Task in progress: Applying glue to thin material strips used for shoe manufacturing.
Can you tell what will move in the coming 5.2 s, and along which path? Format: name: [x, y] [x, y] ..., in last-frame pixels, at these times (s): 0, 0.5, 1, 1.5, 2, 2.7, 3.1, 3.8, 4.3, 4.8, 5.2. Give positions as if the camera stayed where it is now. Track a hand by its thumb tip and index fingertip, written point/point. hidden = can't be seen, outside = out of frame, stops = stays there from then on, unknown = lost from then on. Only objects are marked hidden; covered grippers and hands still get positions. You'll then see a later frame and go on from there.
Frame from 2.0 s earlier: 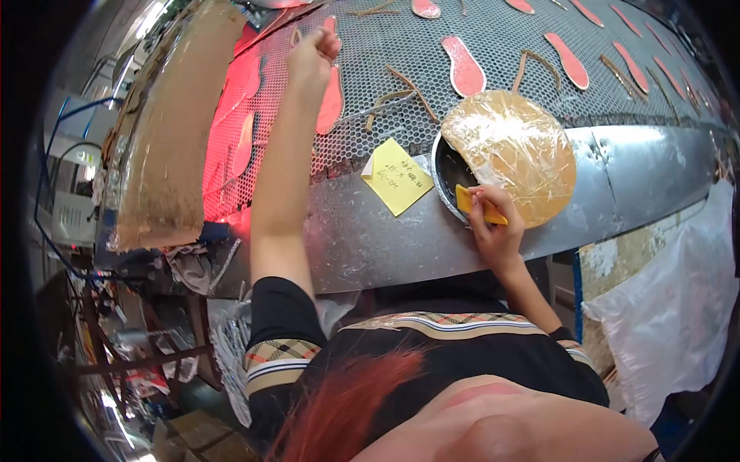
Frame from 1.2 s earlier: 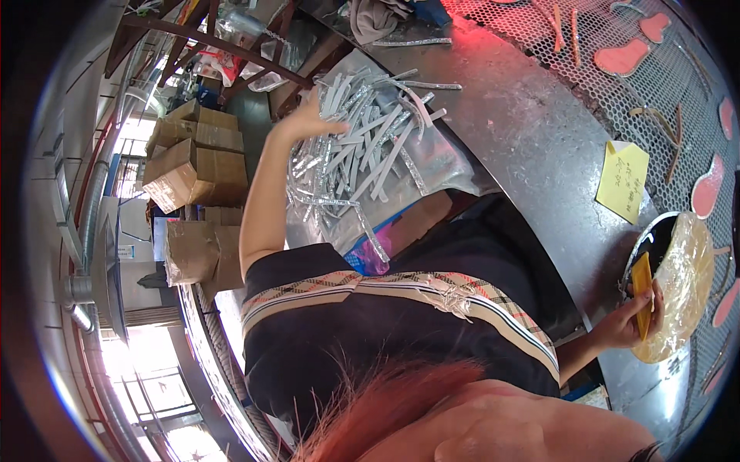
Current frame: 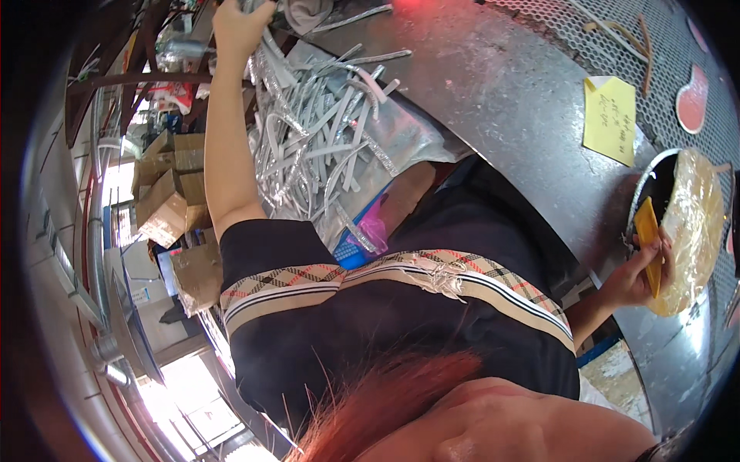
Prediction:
bunch of silver strips: [264, 40] [546, 68] [556, 94] [543, 94] [538, 86] [577, 133] [618, 139] [594, 117] [593, 92] [570, 108] [581, 79]
left hand: outside [575, 110]/[593, 89] [540, 125]/[582, 76] [526, 92]/[545, 73] [504, 71]/[515, 50] [594, 158]/[598, 147] [600, 154]/[607, 129] [606, 134]/[611, 119] [604, 91]/[599, 71] [561, 124]/[573, 101] [587, 80]/[588, 55]

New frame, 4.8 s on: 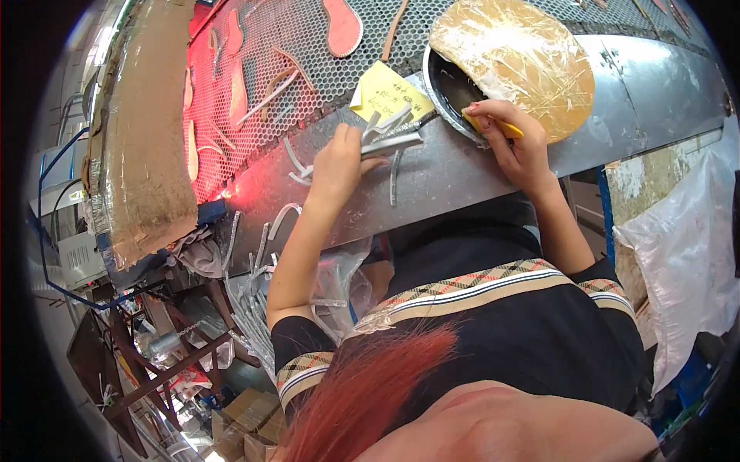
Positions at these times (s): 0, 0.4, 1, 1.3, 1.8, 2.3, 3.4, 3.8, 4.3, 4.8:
yellow glue spreader: [494, 124] [500, 122] [498, 121] [502, 119] [499, 119] [501, 118] [499, 118] [487, 108] [485, 120] [490, 112]
bunch of silver strips: [364, 143] [332, 131] [354, 132] [361, 132] [368, 133] [344, 140] [338, 135] [331, 136] [284, 96] [396, 112]
thin silver strip: hidden hidden hidden hidden hidden hidden [369, 109] [368, 114] [321, 47] [413, 118]
thin silver strip: hidden [338, 161] [374, 162] [387, 162] [418, 194] [433, 140] [425, 134] stops
left hand: [376, 156]/[360, 136] [335, 126]/[319, 111] [342, 145]/[353, 122] [367, 134]/[359, 113] [379, 133]/[355, 128] [343, 141]/[338, 121] [344, 107]/[347, 100] [364, 118]/[367, 98] [321, 72]/[323, 58] [393, 126]/[394, 126]
right hand: [481, 119]/[478, 110] [491, 115]/[491, 105] [492, 116]/[490, 104] [495, 114]/[495, 103] [493, 114]/[492, 104] [494, 113]/[494, 102] [491, 112]/[494, 101] [484, 97]/[489, 86] [479, 118]/[478, 105] [481, 105]/[489, 93]

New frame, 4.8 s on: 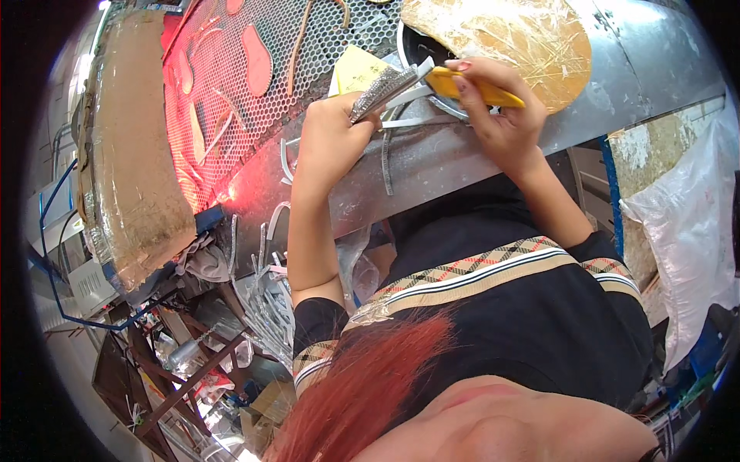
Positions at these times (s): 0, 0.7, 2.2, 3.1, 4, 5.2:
yellow glue spreader: [472, 88] [472, 91] [475, 98] [487, 95] [504, 86] [489, 93]
bunch of silver strips: [372, 98] [295, 37] [335, 119] [317, 125] [363, 104] [351, 142]
thin silver strip: [391, 102] [294, 23] hidden hidden hidden hidden
thin silver strip: hidden hidden [319, 71] [332, 68] [403, 102] hidden
left hand: [371, 114]/[372, 113] [305, 46]/[295, 51] [327, 78]/[330, 62] [310, 60]/[313, 62] [398, 106]/[398, 106] [302, 72]/[305, 70]
right hand: [461, 81]/[468, 67] [467, 87]/[469, 75] [466, 95]/[467, 82] [481, 87]/[487, 81] [494, 86]/[508, 71] [477, 88]/[487, 81]

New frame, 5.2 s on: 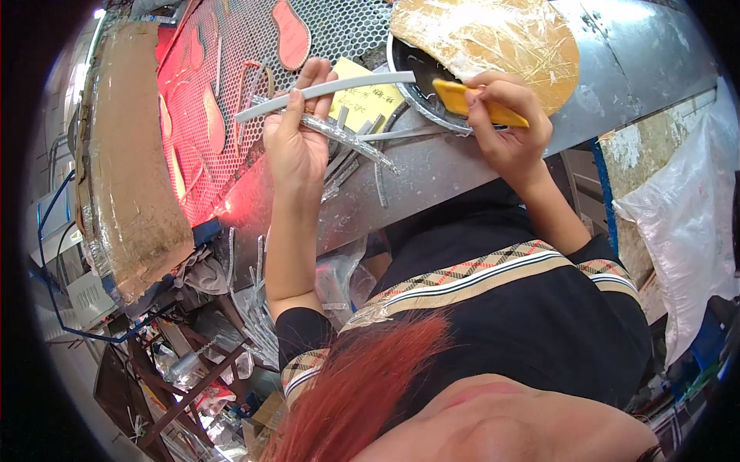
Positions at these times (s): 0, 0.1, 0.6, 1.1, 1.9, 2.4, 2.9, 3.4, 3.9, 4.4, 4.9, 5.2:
yellow glue spreader: [478, 103] [480, 102] [481, 99] [464, 105] [463, 98] [483, 108] [471, 98] [455, 110] [487, 107] [463, 97] [473, 105] [453, 112]
thin silver strip: [324, 89] [327, 94] [341, 91] hidden hidden hidden hidden hidden hidden hidden hidden hidden
thin silver strip: [341, 136] [342, 138] [335, 158] [323, 48] [322, 90] [365, 106] [345, 78] [266, 75] stops
thin silver strip: [393, 134] [393, 134] [393, 134] [393, 134] [393, 134] [393, 134] [393, 134] [385, 134] [333, 129] [353, 130] [331, 99] [331, 103]
left hand: [294, 87]/[297, 85] [300, 91]/[303, 89] [304, 79]/[315, 86] [277, 22]/[290, 18] [292, 79]/[284, 63] [372, 95]/[370, 90] [344, 78]/[354, 63] [377, 151]/[378, 134] [325, 138]/[331, 129] [353, 136]/[355, 121] [323, 95]/[315, 91] [337, 97]/[323, 96]
right hand: [466, 98]/[475, 91] [467, 95]/[477, 89] [472, 89]/[479, 84] [461, 106]/[463, 96] [451, 92]/[458, 82] [470, 104]/[482, 96] [461, 93]/[470, 83] [451, 109]/[451, 98] [474, 101]/[481, 87] [453, 94]/[457, 84] [454, 98]/[472, 90] [433, 111]/[453, 101]

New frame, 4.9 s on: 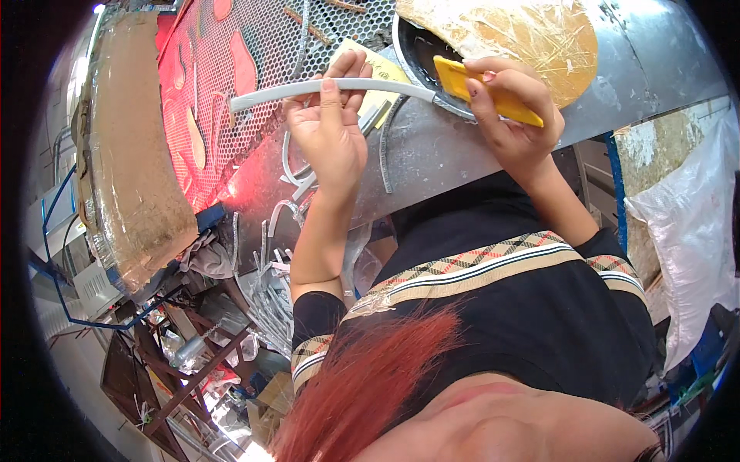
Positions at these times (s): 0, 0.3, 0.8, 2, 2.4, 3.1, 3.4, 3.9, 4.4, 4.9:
yellow glue spreader: [486, 92] [464, 99] [494, 91] [509, 83] [483, 81] [473, 95] [487, 88] [485, 89] [473, 92] [499, 89]
thin silver strip: [333, 84] [334, 87] outside hidden hidden hidden outside stops
thin silver strip: [383, 139] [383, 139] [383, 139] [378, 128] [382, 131] [368, 93] [348, 33] hidden hidden hidden
thin silver strip: hidden hidden hidden hidden hidden hidden hidden hidden [342, 121] [389, 111]
left hand: [326, 78]/[317, 74] [341, 81]/[326, 79] outside [365, 143]/[364, 132] [368, 146]/[361, 132] [360, 89]/[361, 82] [320, 24]/[327, 22] [336, 85]/[326, 64] [333, 150]/[329, 127] [383, 117]/[381, 118]
right hand: [466, 85]/[485, 77] [442, 98]/[464, 88] [482, 83]/[491, 73] [504, 73]/[509, 55] [470, 77]/[475, 60] [461, 85]/[474, 76] [475, 79]/[486, 71] [471, 84]/[483, 75] [461, 91]/[465, 80] [490, 86]/[498, 68]

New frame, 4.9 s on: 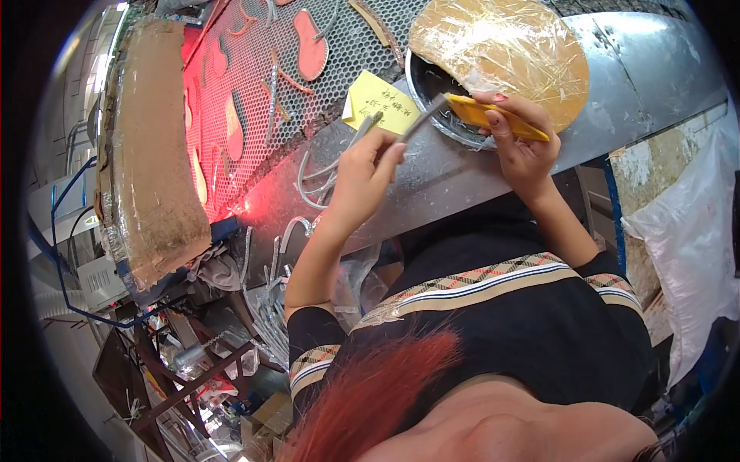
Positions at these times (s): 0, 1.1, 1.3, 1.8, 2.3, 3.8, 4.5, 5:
yellow glue spreader: [495, 118] [495, 116] [482, 120] [491, 119] [493, 117] [472, 131] [480, 114] [505, 115]
thin silver strip: [399, 139] [363, 124] [363, 125] hidden hidden hidden hidden hidden
thin silver strip: hidden hidden hidden [350, 139] [356, 143] [345, 120] [370, 123] hidden
left hand: [393, 144]/[391, 145] [348, 116]/[361, 116] [349, 118]/[363, 117] outside [362, 167]/[352, 141] [358, 133]/[363, 124] [337, 124]/[339, 121] outside
right hand: [487, 115]/[494, 98] [479, 109]/[486, 95] [475, 108]/[486, 96] [483, 109]/[487, 98] [478, 114]/[483, 102] [467, 122]/[466, 115] [467, 109]/[473, 99] [501, 110]/[505, 103]

